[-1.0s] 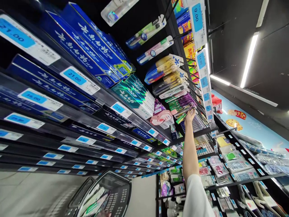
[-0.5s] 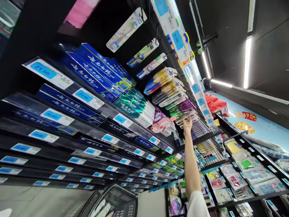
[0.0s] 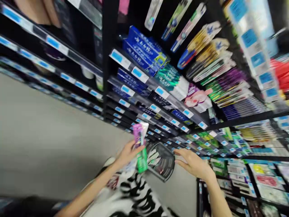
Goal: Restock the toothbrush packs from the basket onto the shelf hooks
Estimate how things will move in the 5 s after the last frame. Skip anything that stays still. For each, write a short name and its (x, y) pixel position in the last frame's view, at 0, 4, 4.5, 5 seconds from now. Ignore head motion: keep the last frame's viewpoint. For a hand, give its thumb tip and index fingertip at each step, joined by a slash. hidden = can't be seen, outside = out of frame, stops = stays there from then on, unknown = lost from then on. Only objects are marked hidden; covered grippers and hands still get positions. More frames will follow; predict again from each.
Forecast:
right hand: (176, 162)/(173, 152) (211, 119)/(210, 115) (151, 168)/(152, 159) (155, 161)/(159, 153)

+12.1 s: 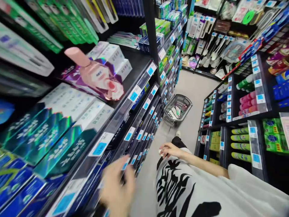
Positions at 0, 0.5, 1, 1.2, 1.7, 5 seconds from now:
right hand: (161, 152)/(161, 150) (184, 123)/(183, 123) (205, 117)/(204, 116) (201, 119)/(200, 118) (186, 106)/(185, 106) (182, 118)/(177, 113)

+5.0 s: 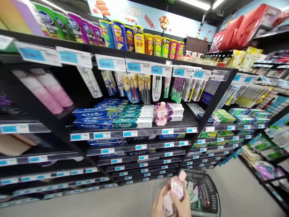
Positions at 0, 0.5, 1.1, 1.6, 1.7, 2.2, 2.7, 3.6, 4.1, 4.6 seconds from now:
pink mouthwash bottle: (174, 194) (170, 200) (171, 202) (168, 210) (168, 209) (172, 209) (171, 207) (167, 212) (165, 206) (163, 207)
right hand: (172, 192)/(175, 181) (171, 188)/(172, 178) (174, 190)/(174, 180) (179, 191)/(175, 180) (182, 190)/(175, 181) (191, 189)/(178, 179) (188, 187)/(178, 178) (167, 195)/(171, 184) (174, 186)/(167, 187) (175, 185)/(166, 189)

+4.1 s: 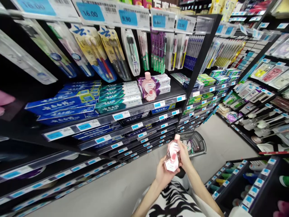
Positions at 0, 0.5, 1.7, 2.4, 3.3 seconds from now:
left hand: (168, 156)/(175, 156) (165, 159)/(172, 157) (174, 168)/(168, 156) (171, 167)/(165, 153) (173, 168)/(168, 154)

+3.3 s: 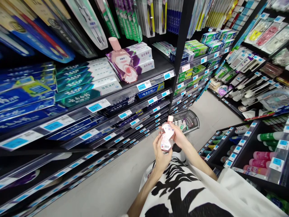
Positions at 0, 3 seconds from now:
pink mouthwash bottle: (167, 135) (146, 62)
right hand: (169, 122)/(164, 124) (181, 116)/(182, 111)

